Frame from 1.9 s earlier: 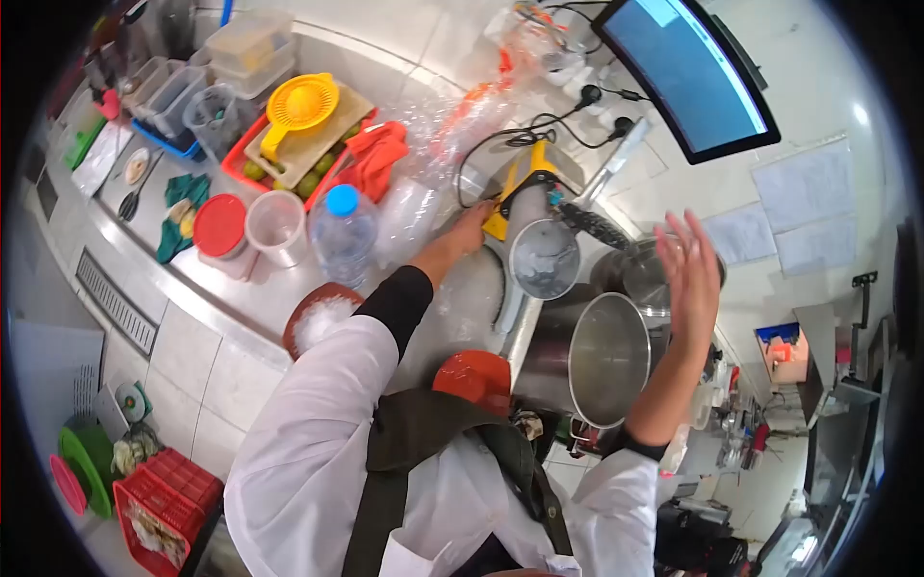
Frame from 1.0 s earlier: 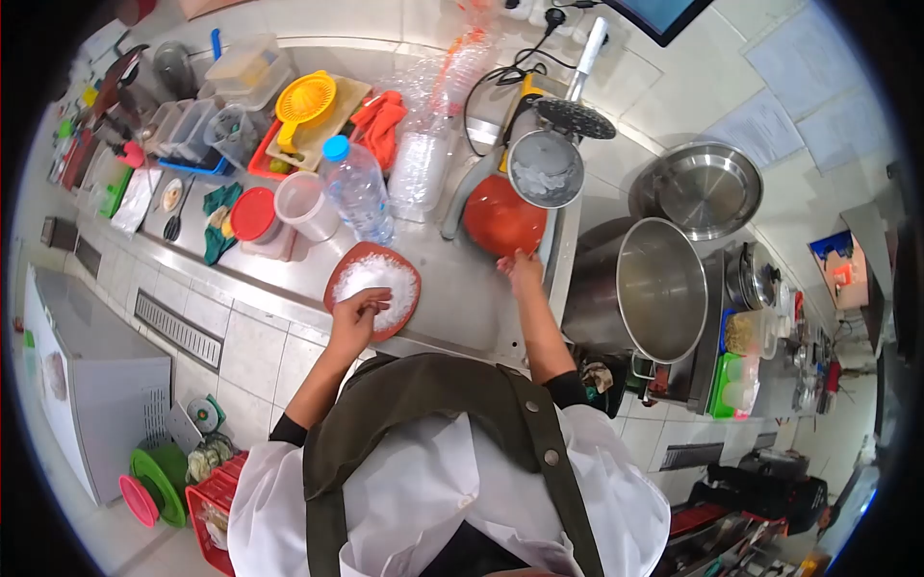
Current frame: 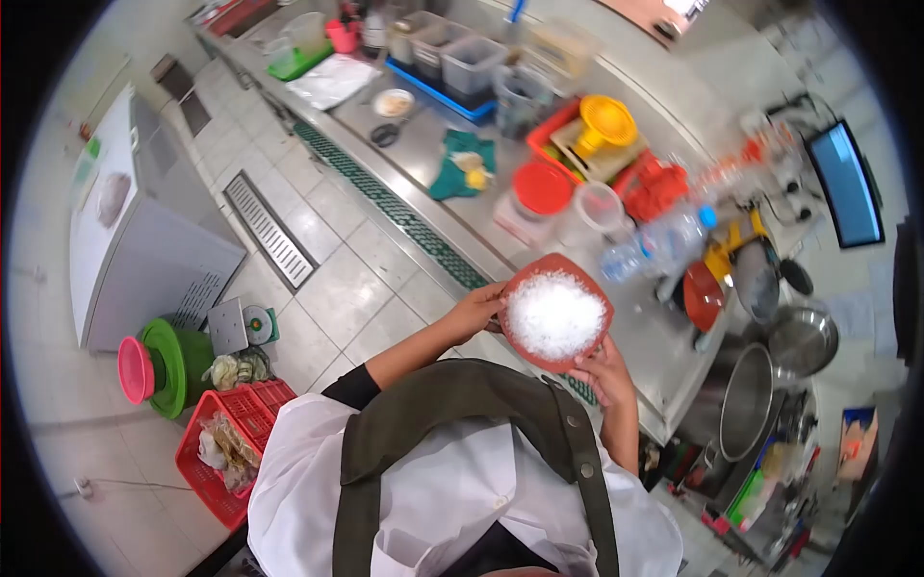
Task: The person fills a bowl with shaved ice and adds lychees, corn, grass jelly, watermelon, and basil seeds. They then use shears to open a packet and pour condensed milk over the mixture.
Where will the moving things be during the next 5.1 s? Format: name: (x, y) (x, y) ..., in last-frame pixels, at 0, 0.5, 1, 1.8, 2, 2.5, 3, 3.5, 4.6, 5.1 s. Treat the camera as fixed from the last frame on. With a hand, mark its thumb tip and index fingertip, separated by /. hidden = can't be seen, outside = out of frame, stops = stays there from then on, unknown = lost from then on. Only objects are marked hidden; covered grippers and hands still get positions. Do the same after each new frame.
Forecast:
reddish-brown bowl of shaved ice: (554, 313) (358, 154) (415, 132) (441, 131) (441, 131) (441, 131) (441, 131) (441, 131) (443, 135) (440, 127)
long metal spoon: hidden hidden hidden hidden hidden (459, 109) (467, 144) (458, 145) (420, 123) (408, 137)
left hand: (504, 297)/(515, 284) (306, 164)/(315, 150) (377, 123)/(386, 116) (341, 93)/(359, 99) (336, 92)/(353, 95) (365, 110)/(379, 110) (384, 138)/(401, 130) (392, 128)/(410, 123) (395, 128)/(411, 125) (390, 118)/(406, 119)
right hand: (576, 357)/(586, 323) (398, 163)/(400, 154) (465, 150)/(476, 144) (515, 35)/(520, 39) (509, 15)/(514, 18) (442, 131)/(448, 131) (449, 178)/(464, 157) (436, 180)/(454, 154) (417, 147)/(422, 144) (406, 160)/(411, 155)

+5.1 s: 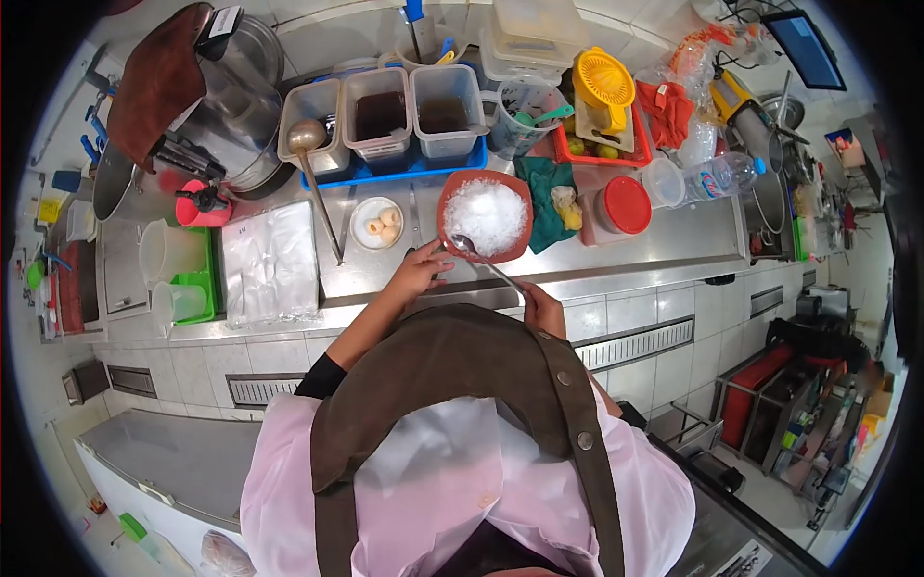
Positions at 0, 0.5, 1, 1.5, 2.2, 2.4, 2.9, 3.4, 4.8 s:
reddish-brown bowl of shaved ice: (485, 216) (485, 217) (485, 217) (506, 221) stops
long metal spoon: (489, 265) (516, 265) (546, 226) (539, 264) (533, 239) (543, 247) hidden hidden hidden
black-handled scissors: (414, 238) (414, 238) (414, 238) (414, 238) (414, 238) (414, 238) (414, 238) (414, 238) (450, 285)
small plastic packet of pale topping: (563, 198) (563, 198) (563, 198) (563, 198) (563, 198) (563, 198) (564, 198) (564, 198) (401, 281)
left hand: (443, 263)/(443, 240) (442, 265)/(444, 244) (445, 267)/(446, 244) (485, 290)/(496, 274) (462, 293)/(481, 287) (452, 288)/(471, 279) (425, 289)/(442, 276) (442, 275)/(447, 262) (401, 287)/(402, 278)
right hand: (527, 293)/(521, 282) (558, 297)/(551, 284) (571, 268)/(568, 245) (532, 312)/(546, 284) (530, 296)/(539, 262) (542, 299)/(551, 268) (483, 56)/(476, 42) (573, 201)/(570, 197) (456, 299)/(465, 299)

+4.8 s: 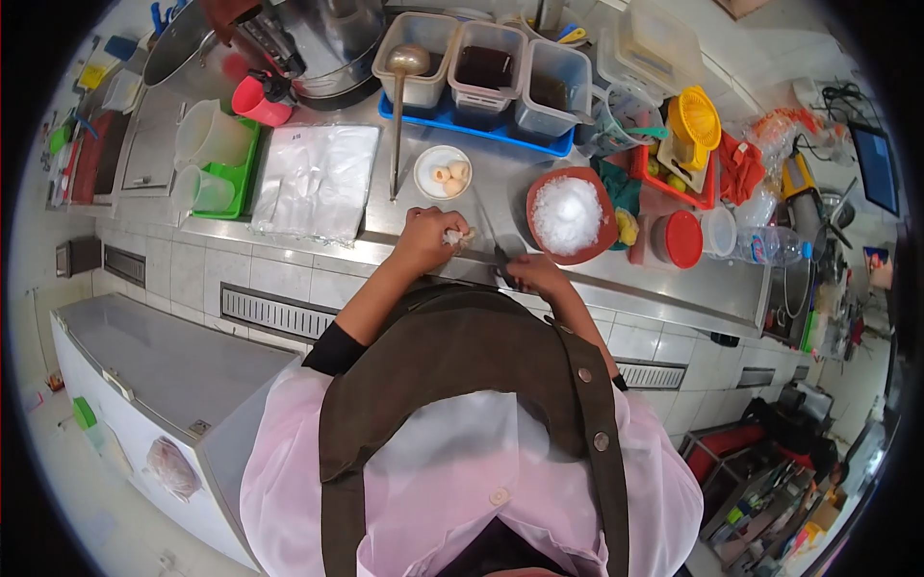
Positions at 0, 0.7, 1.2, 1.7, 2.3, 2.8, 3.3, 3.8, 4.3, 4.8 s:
black-handled scissors: (500, 257) (511, 268) (484, 251) (515, 256) (514, 214) stops
small plastic packet of pale topping: (458, 237) (464, 237) (460, 239) (457, 228) (445, 228) (566, 262) (574, 252) (577, 249) (574, 254) (578, 259)
left hand: (457, 243)/(461, 234) (459, 222)/(459, 217) (458, 224)/(460, 223) (436, 211)/(438, 210) (424, 208)/(426, 206) (542, 264)/(549, 247) (560, 243)/(561, 239) (567, 238)/(568, 234) (567, 245)/(564, 242) (572, 264)/(568, 258)
right hand: (502, 272)/(510, 275) (519, 303)/(543, 290) (490, 271)/(506, 256) (511, 290)/(535, 283) (464, 239)/(466, 233) (580, 263)/(575, 260) (577, 265)/(581, 260) (581, 251)/(582, 245) (576, 253)/(576, 248) (577, 251)/(575, 249)

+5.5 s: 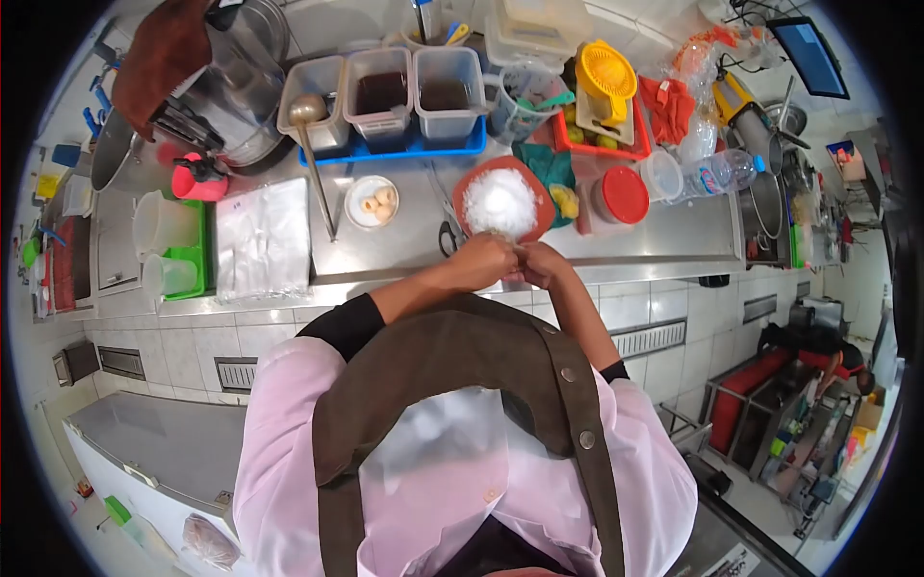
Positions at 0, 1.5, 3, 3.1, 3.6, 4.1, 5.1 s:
small plastic packet of pale topping: (508, 242) (489, 237) (349, 268) (268, 312) (177, 315) hidden hidden
left hand: (507, 266)/(506, 262) (487, 292)/(480, 290) (320, 341)/(322, 333) (284, 361)/(284, 354) (248, 439)/(250, 437) (231, 414)/(230, 408) (416, 327)/(420, 306)
right hand: (509, 249)/(498, 254) (501, 231)/(513, 236) (353, 269)/(344, 266) (272, 319)/(268, 313) (175, 314)/(177, 317) (214, 373)/(219, 372) (576, 216)/(580, 205)

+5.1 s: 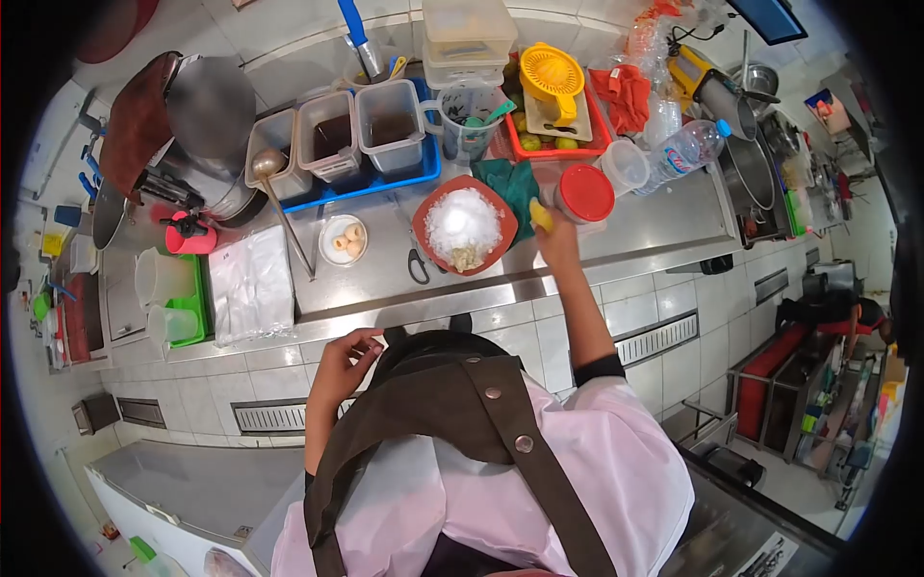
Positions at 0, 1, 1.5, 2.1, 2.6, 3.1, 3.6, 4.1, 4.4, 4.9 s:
black-handled scissors: (414, 255) (409, 259) (405, 261) (423, 256) (447, 322) (457, 310) (420, 303) (445, 295) (383, 250) (383, 250)
small plastic packet of yellow topping: (540, 215) (357, 306) (332, 290) (370, 299) (408, 296) (397, 287) (398, 289) (396, 284) (392, 284) (398, 259)
left hand: (380, 351)/(382, 331) (353, 324)/(347, 318) (344, 310)/(342, 300) (363, 294)/(366, 283) (391, 286)/(393, 280) (384, 273)/(383, 269) (390, 277)/(390, 275) (371, 271)/(372, 270) (366, 272)/(370, 269) (376, 253)/(380, 237)
right hand: (537, 222)/(540, 211) (351, 308)/(357, 296) (408, 279)/(413, 267) (415, 269)/(418, 265) (423, 342)/(428, 335) (468, 335)/(485, 317) (433, 315)/(445, 300) (458, 315)/(474, 302) (424, 290)/(426, 282) (410, 272)/(415, 271)

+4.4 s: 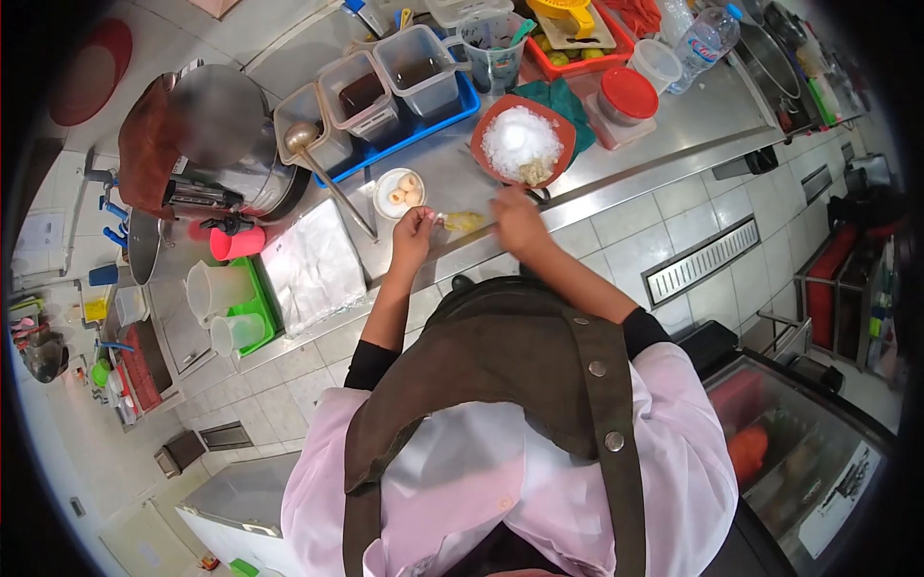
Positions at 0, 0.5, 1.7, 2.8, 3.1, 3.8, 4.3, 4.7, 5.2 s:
small plastic packet of yellow topping: (461, 222) (463, 188) (493, 135) (478, 137) (482, 144) (481, 144) (497, 105) (297, 364) (243, 371)
left hand: (431, 215)/(434, 213) (440, 185)/(439, 170) (485, 121)/(486, 116) (423, 150)/(426, 141) (416, 178)/(418, 170) (412, 193)/(413, 184) (395, 244)/(395, 236) (296, 397)/(295, 392) (357, 480)/(358, 478)
right hand: (496, 217)/(497, 209) (480, 197)/(484, 195) (494, 137)/(506, 130) (487, 126)/(493, 124) (494, 133)/(499, 133) (491, 131)/(495, 129) (503, 99)/(501, 95) (292, 360)/(285, 353) (249, 367)/(251, 367)

